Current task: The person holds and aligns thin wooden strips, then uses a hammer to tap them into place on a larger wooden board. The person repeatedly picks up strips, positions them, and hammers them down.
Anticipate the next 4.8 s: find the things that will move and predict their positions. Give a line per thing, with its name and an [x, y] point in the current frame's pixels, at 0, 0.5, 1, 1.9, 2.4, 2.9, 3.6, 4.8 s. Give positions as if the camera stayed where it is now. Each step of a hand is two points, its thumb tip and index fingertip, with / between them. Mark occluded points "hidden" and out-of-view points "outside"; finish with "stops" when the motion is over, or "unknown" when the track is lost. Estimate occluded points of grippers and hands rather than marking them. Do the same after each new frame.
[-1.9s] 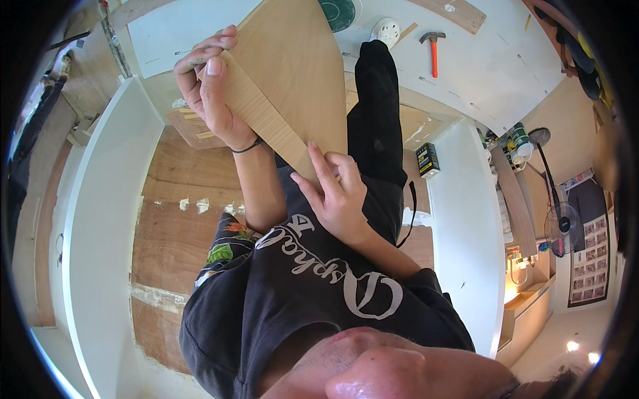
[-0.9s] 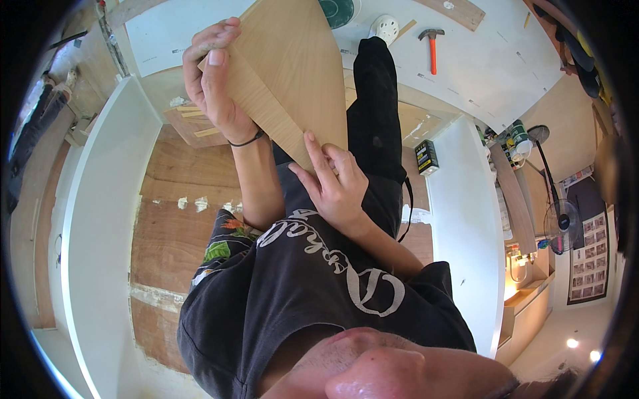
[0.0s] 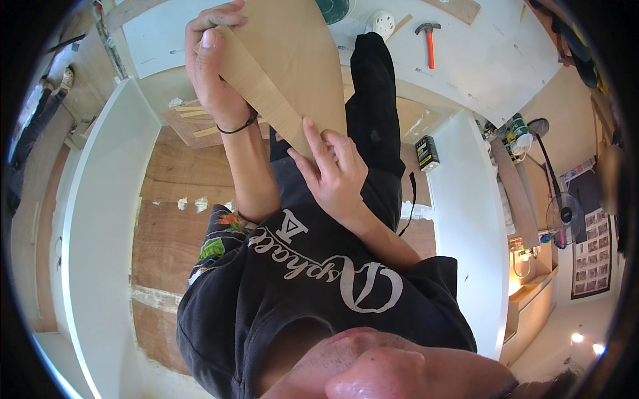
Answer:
light wooden board: [288, 58] [302, 69] [306, 87] [306, 91] [303, 95] [300, 96] [300, 97] [292, 106]
thin wood veneer edge strip: [263, 94] [278, 110] [265, 127] [266, 128] [266, 130] [262, 131] [262, 134] [258, 142]
left hand: [204, 38]/[226, 16] [197, 20]/[223, 13] [148, 26]/[175, 15] [147, 22]/[178, 11] [144, 26]/[173, 14] [140, 21]/[167, 13] [130, 25]/[160, 4] [112, 34]/[134, 16]
right hand: [295, 154]/[307, 119] [291, 149]/[309, 129] [287, 162]/[296, 141] [289, 161]/[298, 141] [297, 167]/[303, 150] [297, 173]/[304, 157] [305, 180]/[312, 170] [313, 191]/[318, 182]

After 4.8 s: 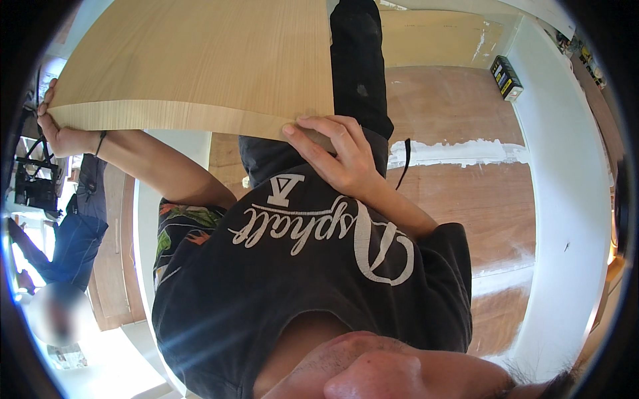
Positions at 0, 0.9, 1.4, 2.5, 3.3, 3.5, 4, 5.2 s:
light wooden board: [205, 55] [207, 57] [208, 58] [222, 59] [223, 54] [225, 51] [215, 51] [181, 50]
thin wood veneer edge strip: [180, 116] [183, 120] [186, 122] [199, 116] [198, 129] [202, 126] [195, 124] [168, 107]
left hand: [46, 121]/[47, 105] [48, 124]/[50, 109] [49, 127]/[50, 114] [48, 128]/[50, 116] [37, 142]/[41, 134] [33, 147]/[44, 118] [70, 109]/[67, 109] [72, 97]/[67, 109]
right hand: [303, 143]/[289, 130] [307, 147]/[309, 136] [311, 149]/[313, 138] [330, 139]/[359, 97] [313, 140]/[319, 111] [315, 136]/[320, 111] [321, 128]/[327, 100] [236, 113]/[222, 74]

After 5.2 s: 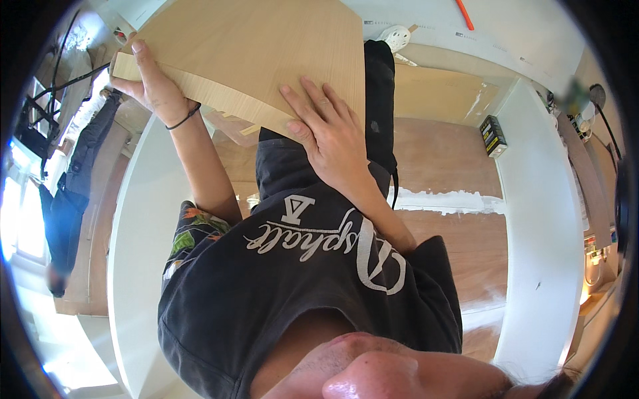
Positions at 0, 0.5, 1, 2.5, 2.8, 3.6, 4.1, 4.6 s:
light wooden board: [260, 55] [233, 34] [221, 30] [271, 18] [276, 30] [275, 34] [265, 53] [312, 154]
thin wood veneer edge strip: [230, 100] [214, 69] [219, 54] [249, 66] [214, 132] [210, 104] [228, 84] [274, 171]
claw hammer with orange handle: [462, 10] [462, 10] [462, 10] [462, 10] [462, 10] [459, 43] [488, 137] [487, 164]
left hand: [138, 45]/[119, 57] [144, 38]/[145, 26] [166, 16]/[157, 10] [156, 17]/[152, 9] [123, 66]/[115, 56] [252, 101]/[222, 110] [240, 77]/[223, 82] [287, 171]/[268, 163]
right hand: [287, 126]/[285, 89] [248, 81]/[240, 46] [218, 46]/[211, 11] outside [443, 4]/outside [451, 37]/[460, 38] [482, 115]/[490, 116] [483, 143]/[482, 150]

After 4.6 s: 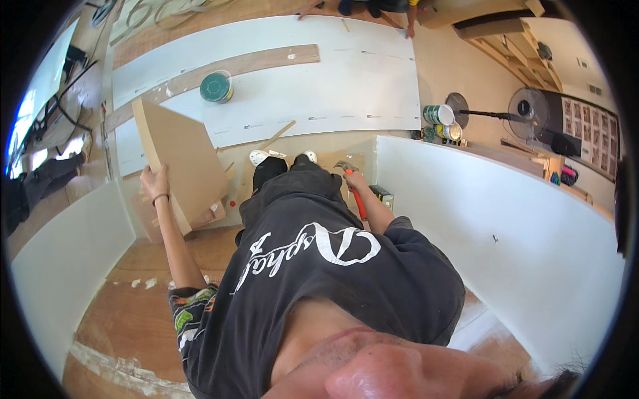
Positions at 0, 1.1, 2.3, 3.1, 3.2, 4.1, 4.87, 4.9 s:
light wooden board: [183, 162] [225, 199] [240, 203] [227, 200] [225, 196] [239, 185] stops
thin wood veneer edge strip: [157, 168] [208, 214] [241, 230] [214, 228] [211, 224] [222, 212] stops
claw hammer with orange handle: [354, 188] [338, 163] [236, 100] [331, 167] [338, 170] [335, 174] stops
can with green lid: [217, 87] [217, 87] [217, 92] [328, 147] [338, 150] [334, 150] stops
left hand: [164, 164]/[155, 165] [222, 215]/[215, 218] [254, 238]/[250, 242] [233, 233]/[224, 233] [231, 231]/[223, 230] [243, 222]/[235, 221] [247, 226]/[239, 225] [248, 226]/[239, 225]
right hand: [342, 174]/[346, 181] [324, 153]/[328, 152] [223, 90]/[229, 91] [324, 152]/[328, 155] [334, 154]/[337, 158] [332, 159]/[335, 159] [329, 161]/[329, 162] [329, 162]/[329, 163]

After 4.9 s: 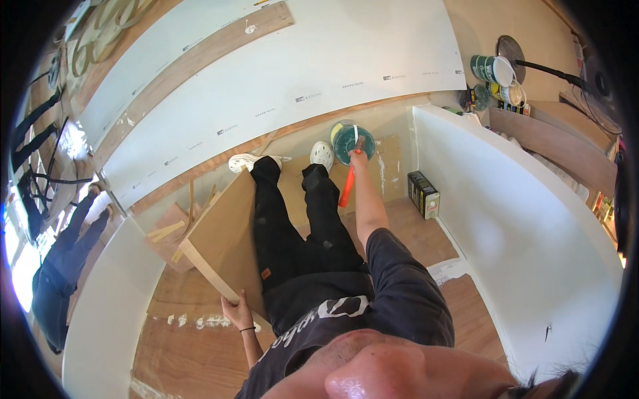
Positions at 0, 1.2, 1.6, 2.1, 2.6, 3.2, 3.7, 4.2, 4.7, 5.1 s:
light wooden board: [226, 239] [224, 234] [225, 232] [223, 247] [216, 246] [201, 234] [143, 257] [79, 230] [75, 216] [74, 195]
thin wood veneer edge strip: [215, 280] [214, 272] [215, 269] [219, 277] [223, 274] [214, 266] [150, 273] [78, 256] [58, 253] [66, 225]
claw hammer with orange handle: [353, 172] [356, 167] [359, 167] [351, 166] [259, 128] [209, 111] [209, 123] [220, 120] [217, 139] [207, 108]
can with green lid: [352, 143] [349, 140] [350, 140] [329, 145] [234, 128] [187, 118] stops
left hand: [241, 291]/[232, 289] [242, 284]/[235, 284] [241, 283]/[233, 281] [241, 289]/[236, 290] [239, 286]/[236, 288] [223, 284]/[218, 284] [164, 297]/[161, 295] [89, 270]/[87, 270] [76, 266]/[73, 267] [74, 238]/[74, 241]
right hand: [349, 152]/[350, 153] [352, 147]/[353, 148] [353, 147]/[354, 148] [333, 149]/[342, 147] [246, 135]/[254, 125] [197, 126]/[198, 117] [203, 132]/[206, 120] [214, 129]/[223, 123] [213, 144]/[213, 133] [189, 103]/[193, 97]

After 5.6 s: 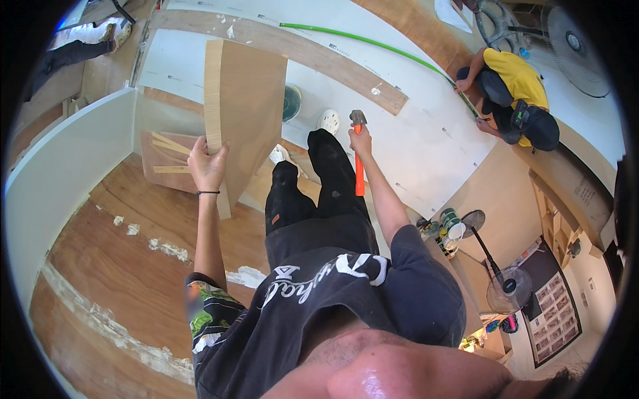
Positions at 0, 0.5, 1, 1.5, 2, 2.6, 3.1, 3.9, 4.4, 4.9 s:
light wooden board: [245, 110] [258, 124] [257, 133] [264, 141] [260, 153] [267, 151] [249, 155] [232, 153] stops
thin wood veneer edge strip: [213, 120] [239, 132] [246, 138] [266, 141] [265, 156] [268, 152] [250, 155] [232, 153] stops
claw hammer with orange handle: [358, 150] [347, 156] [331, 159] [294, 164] [280, 174] [289, 165] [260, 155] [246, 143] [253, 143] [251, 155]
left hand: [225, 142]/[216, 140] [246, 157]/[235, 154] [249, 159]/[234, 154] [269, 157]/[259, 150] [256, 148]/[264, 138] [273, 60]/[278, 85] [252, 64]/[258, 92] [255, 68]/[253, 94] [256, 69]/[253, 96] [235, 70]/[261, 77]
right hand: [350, 130]/[352, 126] [333, 137]/[336, 136] [312, 143]/[321, 131] [282, 142]/[287, 133] [267, 149]/[284, 145] [281, 139]/[283, 140] [253, 125]/[258, 129] [236, 126]/[245, 118] [241, 129]/[250, 121] [240, 140]/[248, 128]

